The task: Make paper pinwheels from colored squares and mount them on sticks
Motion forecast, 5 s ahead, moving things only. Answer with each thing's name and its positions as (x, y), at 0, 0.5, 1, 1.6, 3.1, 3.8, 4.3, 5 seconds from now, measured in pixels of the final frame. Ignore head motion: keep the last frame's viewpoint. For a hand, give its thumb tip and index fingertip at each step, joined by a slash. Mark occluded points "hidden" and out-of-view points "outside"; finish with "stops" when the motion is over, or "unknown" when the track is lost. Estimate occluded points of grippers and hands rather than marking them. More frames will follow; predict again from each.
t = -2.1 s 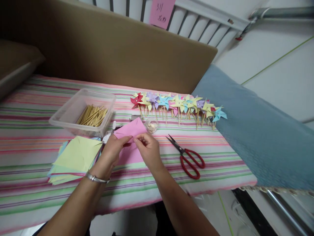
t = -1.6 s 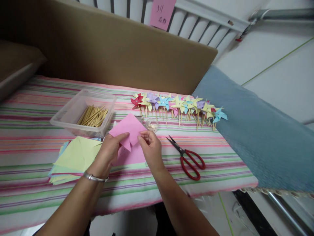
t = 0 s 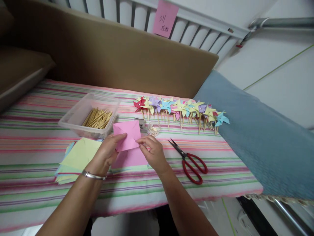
pink paper square for pinwheel: (128, 135) (128, 135) (128, 134) (134, 138) (140, 147) (139, 145) (143, 135) (139, 138)
left hand: (130, 134)/(128, 132) (132, 137)/(129, 133) (130, 136)/(127, 130) (136, 141)/(135, 136) (138, 151)/(141, 146) (138, 147)/(138, 136) (144, 143)/(144, 138) (140, 140)/(137, 142)
right hand: (140, 144)/(135, 142) (138, 145)/(135, 145) (139, 145)/(134, 145) (139, 143)/(138, 145) (140, 151)/(138, 135) (140, 149)/(138, 135) (145, 140)/(147, 130) (141, 140)/(144, 131)

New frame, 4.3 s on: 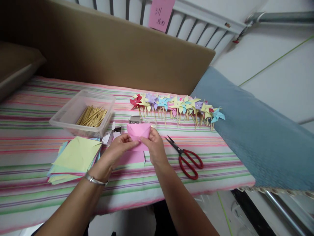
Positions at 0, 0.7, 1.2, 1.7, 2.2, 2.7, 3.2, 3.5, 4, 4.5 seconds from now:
pink paper square for pinwheel: (138, 132) (134, 135) (121, 131) (128, 133) (131, 135) (131, 135) (133, 136) (133, 136) (134, 140) (139, 147)
left hand: (140, 141)/(140, 135) (135, 138)/(132, 139) (123, 132)/(119, 134) (130, 137)/(125, 139) (134, 139)/(131, 141) (135, 139)/(131, 143) (136, 140)/(134, 142) (136, 141)/(135, 140) (135, 142)/(132, 146) (137, 151)/(136, 154)
right hand: (140, 137)/(143, 128) (137, 138)/(139, 128) (140, 141)/(132, 136) (133, 142)/(132, 142) (133, 141)/(135, 143) (135, 139)/(136, 142) (136, 139)/(137, 142) (136, 139)/(138, 142) (142, 136)/(144, 128) (140, 146)/(140, 133)

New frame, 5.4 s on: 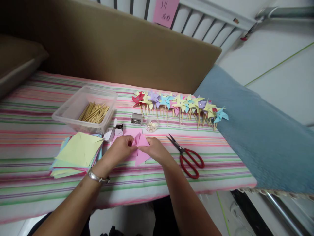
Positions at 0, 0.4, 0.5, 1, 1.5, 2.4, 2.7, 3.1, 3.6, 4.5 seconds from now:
pink paper square for pinwheel: (140, 144) (138, 137) (138, 137) (137, 135) (131, 133) (129, 133) (133, 136) (134, 136) (134, 136) (138, 144)
left hand: (136, 147)/(133, 149) (136, 139)/(129, 125) (136, 138)/(127, 122) (138, 136)/(136, 134) (132, 133)/(127, 134) (131, 133)/(128, 134) (135, 136)/(129, 141) (138, 137)/(133, 140) (137, 137)/(133, 138) (138, 145)/(138, 140)
right hand: (140, 148)/(142, 149) (140, 141)/(141, 143) (140, 139)/(141, 142) (139, 136)/(138, 135) (141, 135)/(142, 128) (135, 141)/(134, 141) (137, 137)/(137, 140) (138, 137)/(139, 141) (142, 135)/(143, 132) (140, 145)/(145, 149)

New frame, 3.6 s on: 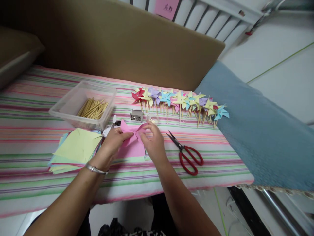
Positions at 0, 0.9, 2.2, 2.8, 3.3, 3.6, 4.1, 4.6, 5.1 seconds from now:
pink paper square for pinwheel: (133, 132) (137, 141) (136, 132) (136, 132) (124, 127) (126, 129) (126, 129) (126, 127) (129, 128)
left hand: (136, 133)/(133, 135) (137, 141)/(137, 137) (139, 133)/(137, 132) (137, 133)/(134, 134) (126, 126)/(122, 126) (128, 128)/(125, 128) (128, 128)/(125, 127) (129, 128)/(126, 128) (131, 129)/(129, 130)
right hand: (141, 132)/(142, 129) (139, 142)/(144, 146) (139, 133)/(145, 139) (139, 132)/(143, 138) (139, 138)/(132, 125) (137, 138)/(130, 131) (138, 137)/(131, 138) (134, 137)/(132, 136) (136, 133)/(136, 135)

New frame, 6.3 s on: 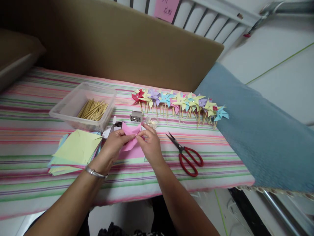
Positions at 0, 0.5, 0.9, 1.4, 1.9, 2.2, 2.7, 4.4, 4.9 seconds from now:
pink paper square for pinwheel: (132, 134) (131, 135) (131, 134) (125, 127) (111, 118) (107, 117) (78, 110) (84, 115) (121, 127)
left hand: (137, 136)/(135, 134) (137, 135)/(135, 133) (137, 135)/(135, 134) (126, 127)/(123, 129) (113, 120)/(108, 123) (109, 119)/(101, 125) (81, 112)/(78, 114) (83, 112)/(86, 113) (123, 126)/(121, 129)
right hand: (138, 136)/(137, 138) (137, 136)/(136, 138) (137, 136)/(137, 138) (140, 133)/(138, 134) (157, 127)/(155, 129) (155, 130)/(153, 131) (136, 123)/(134, 126) (117, 119)/(117, 120) (141, 131)/(142, 131)

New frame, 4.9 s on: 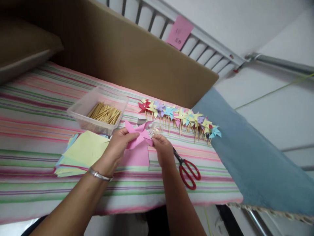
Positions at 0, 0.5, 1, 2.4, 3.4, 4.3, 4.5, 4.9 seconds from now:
pink paper square for pinwheel: (139, 134) (144, 137) (143, 139) (146, 141) (147, 143) (147, 142) (147, 142) (143, 140)
small metal pin: (152, 138) (151, 141) (146, 141) (149, 143) (150, 144) (150, 142) (150, 142) hidden
left hand: (141, 133)/(138, 135) (148, 139)/(143, 140) (150, 140)/(146, 140) (150, 142)/(148, 142) (153, 146)/(151, 141) (153, 144)/(150, 141) (153, 144)/(151, 143) (147, 140)/(142, 144)
right hand: (152, 139)/(152, 139) (153, 142)/(151, 143) (147, 142)/(146, 142) (150, 143)/(149, 143) (151, 144)/(151, 144) (150, 142)/(151, 143) (151, 143)/(152, 143) (151, 142)/(153, 136)

